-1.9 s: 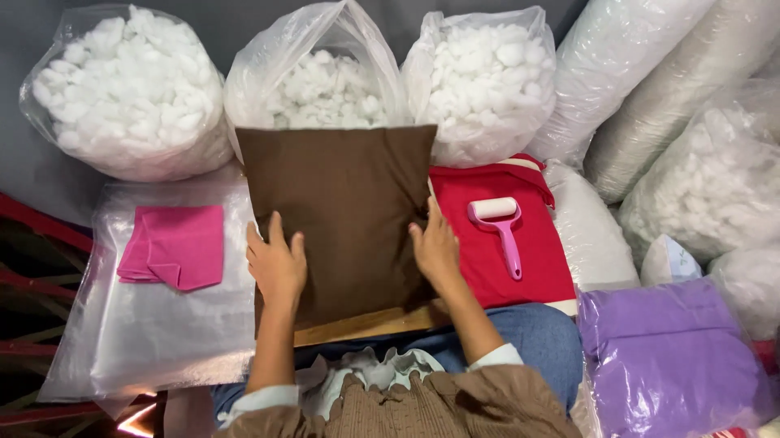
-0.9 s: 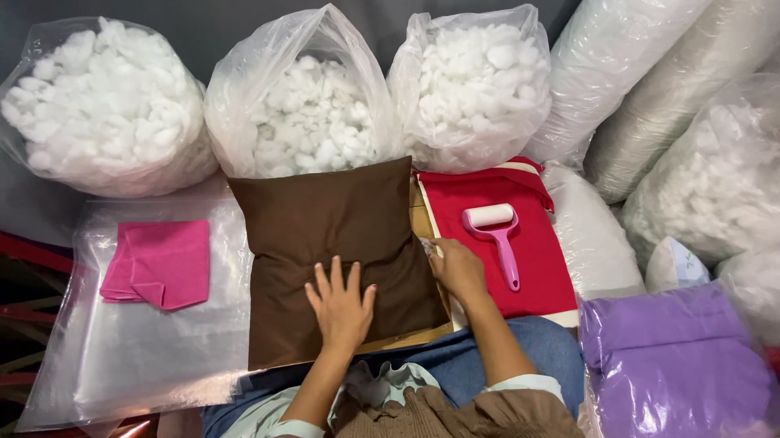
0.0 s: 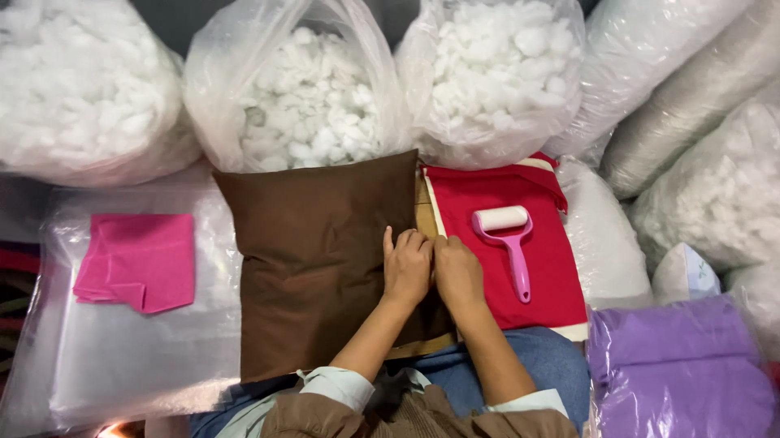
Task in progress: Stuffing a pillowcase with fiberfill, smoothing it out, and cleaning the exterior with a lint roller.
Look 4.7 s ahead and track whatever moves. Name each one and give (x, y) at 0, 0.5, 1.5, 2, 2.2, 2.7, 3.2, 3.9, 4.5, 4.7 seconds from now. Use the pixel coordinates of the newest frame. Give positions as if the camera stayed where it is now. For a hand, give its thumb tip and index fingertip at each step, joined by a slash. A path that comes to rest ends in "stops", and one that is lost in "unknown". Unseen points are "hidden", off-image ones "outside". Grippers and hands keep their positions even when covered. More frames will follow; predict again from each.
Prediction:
pink lint roller: (508, 237) (483, 248) (430, 271) (440, 283) (370, 280) (368, 261) (403, 227) (394, 220) (404, 277) (441, 251)
left hand: (428, 253)/(432, 244) (320, 233)/(302, 206) (313, 289)/(301, 265) (308, 288)/(296, 265) (326, 283)/(313, 259) (347, 303)/(335, 276) (314, 247)/(299, 228) (334, 243)/(319, 218) (337, 284)/(322, 258) (337, 267)/(323, 246)
right hand: (444, 251)/(442, 255) (454, 207)/(461, 180) (451, 273)/(440, 254) (474, 290)/(461, 274) (409, 295)/(395, 269) (401, 267)/(389, 248) (434, 239)/(426, 219) (426, 241)/(419, 215) (436, 284)/(425, 263) (472, 271)/(465, 247)

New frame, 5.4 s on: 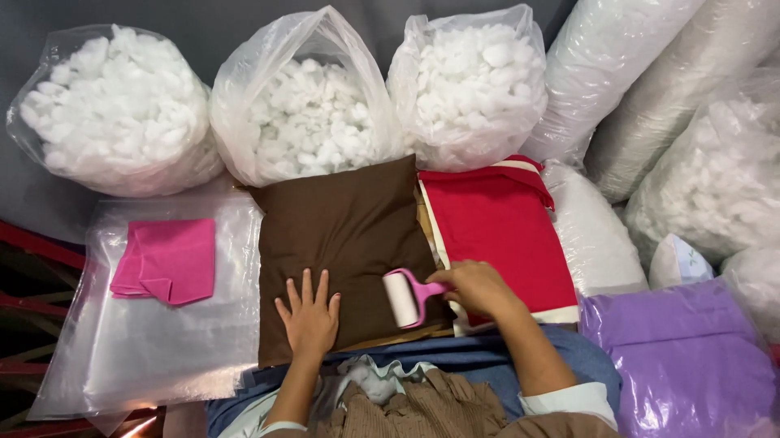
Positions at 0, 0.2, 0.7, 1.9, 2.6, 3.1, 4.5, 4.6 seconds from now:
pink lint roller: (417, 293) (449, 281) (411, 253) (423, 223) (389, 232) (394, 287) (392, 252) (424, 245)
right hand: (421, 304)/(408, 288) (420, 299)/(408, 281) (413, 273)/(401, 255) (451, 229)/(444, 215) (421, 241)/(412, 222) (426, 294)/(413, 273) (422, 257)/(410, 241) (452, 251)/(441, 237)

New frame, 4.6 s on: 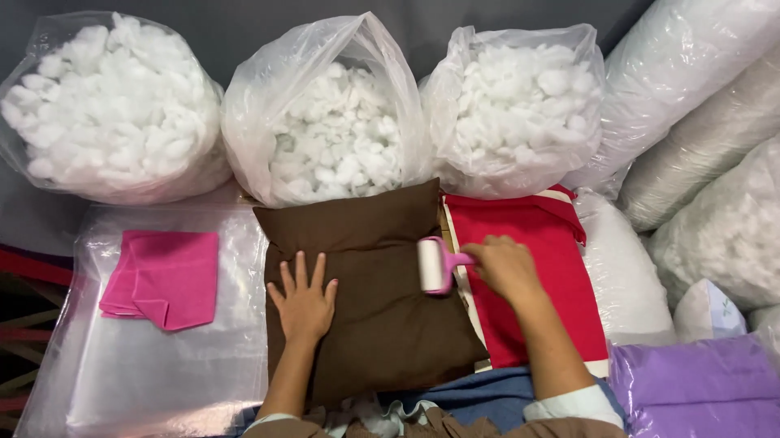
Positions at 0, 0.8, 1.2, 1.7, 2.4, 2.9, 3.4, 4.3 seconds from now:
brown square pillow: (363, 290) (363, 290) (369, 286) (434, 323) (358, 281) stops
pink lint roller: (446, 262) (439, 277) (420, 303) (505, 230) (396, 275) (402, 271) (460, 298) (491, 311)
left hand: (336, 283)/(322, 259) (395, 226)/(387, 196) (386, 214)/(386, 211) (296, 229)/(287, 224) (341, 288)/(320, 264) (331, 305)/(316, 285) (328, 316)/(310, 291) (335, 331)/(313, 300)
right hand: (477, 271)/(466, 255) (459, 317)/(457, 300) (443, 338)/(442, 321) (546, 275)/(566, 238) (428, 283)/(417, 262) (432, 280)/(424, 260) (492, 308)/(483, 289) (523, 323)/(513, 303)

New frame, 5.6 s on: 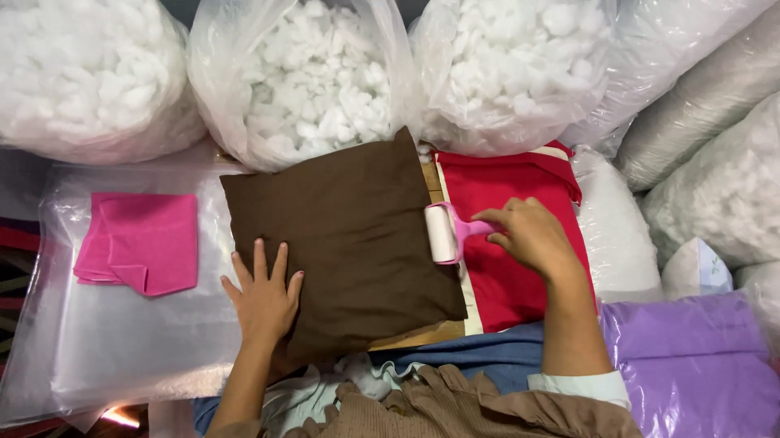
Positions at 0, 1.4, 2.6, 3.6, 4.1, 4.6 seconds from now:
brown square pillow: (342, 243) (349, 257) (416, 229) (345, 231) stops
pink lint roller: (457, 230) (422, 248) hidden (444, 359) (422, 368) (510, 351)
left hand: (300, 274)/(283, 248) (307, 241)/(289, 233) (342, 170)/(342, 151) (321, 273)/(304, 243) (338, 274)/(322, 246) (345, 275)/(336, 251)
right hand: (491, 239)/(481, 221) (421, 260)/(423, 255) (519, 242)/(523, 207) (430, 264)/(426, 240) (423, 302)/(416, 288) (465, 298)/(453, 281)

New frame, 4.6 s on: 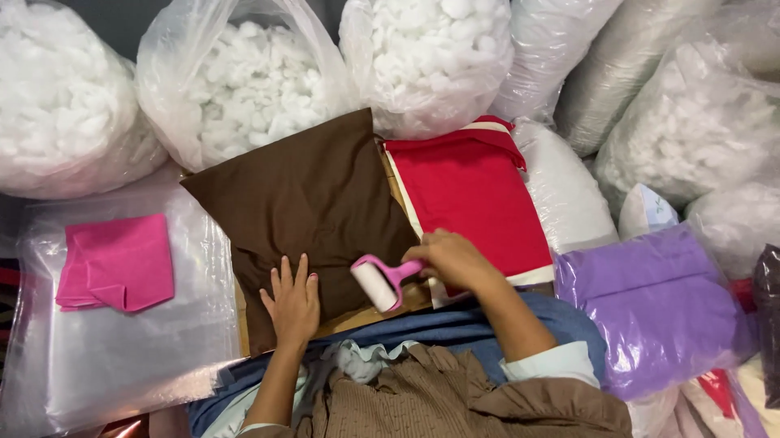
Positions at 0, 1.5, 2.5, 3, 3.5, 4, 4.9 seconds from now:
brown square pillow: (311, 226) (311, 226) (307, 246) (253, 242) (298, 315) (312, 261) (318, 253)
pink lint roller: (390, 279) (366, 143) (471, 306) (471, 306) (471, 306) (471, 306) (449, 197)
left hand: (313, 276)/(304, 257) (315, 253)/(297, 234) (377, 322)/(348, 278) (140, 225)/(160, 209) (245, 221)/(252, 222) (278, 284)/(215, 268) (322, 278)/(301, 256)
right hand: (423, 276)/(410, 262) (428, 197)/(427, 177) (385, 264)/(382, 256) (335, 152)/(329, 147) (341, 243)/(331, 213) (314, 184)/(318, 141) (460, 218)/(486, 207)

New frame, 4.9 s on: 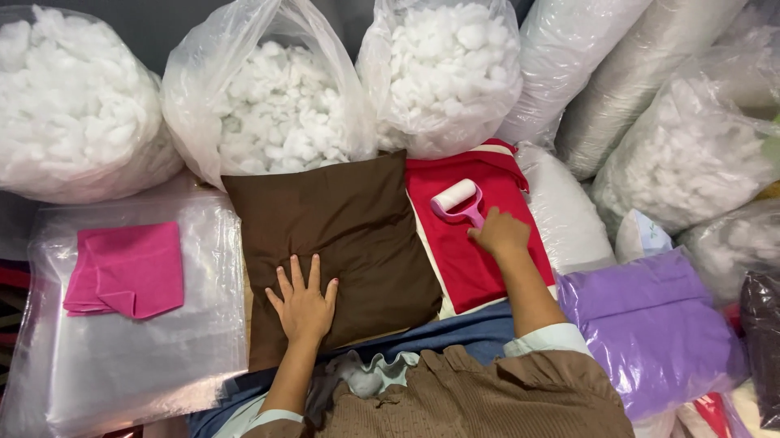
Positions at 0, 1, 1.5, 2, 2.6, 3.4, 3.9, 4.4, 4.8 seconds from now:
pink lint roller: (464, 207) (448, 197) (422, 240) (386, 312) (417, 311) (369, 246) (375, 204) (387, 169) (381, 251)
left hand: (336, 281)/(315, 259) (297, 244)/(289, 228) (319, 269)/(308, 249) (335, 283)/(323, 259) (340, 298)/(328, 272) (331, 255)/(320, 234) (324, 235)/(312, 216) (319, 221)/(309, 205) (322, 277)/(311, 255)
right hand: (470, 229)/(495, 219) (466, 218)/(461, 200) (445, 253)/(439, 235) (416, 312)/(405, 294) (450, 308)/(437, 295) (399, 252)/(390, 235) (402, 220)/(394, 204) (416, 186)/(412, 171) (418, 259)/(410, 242)

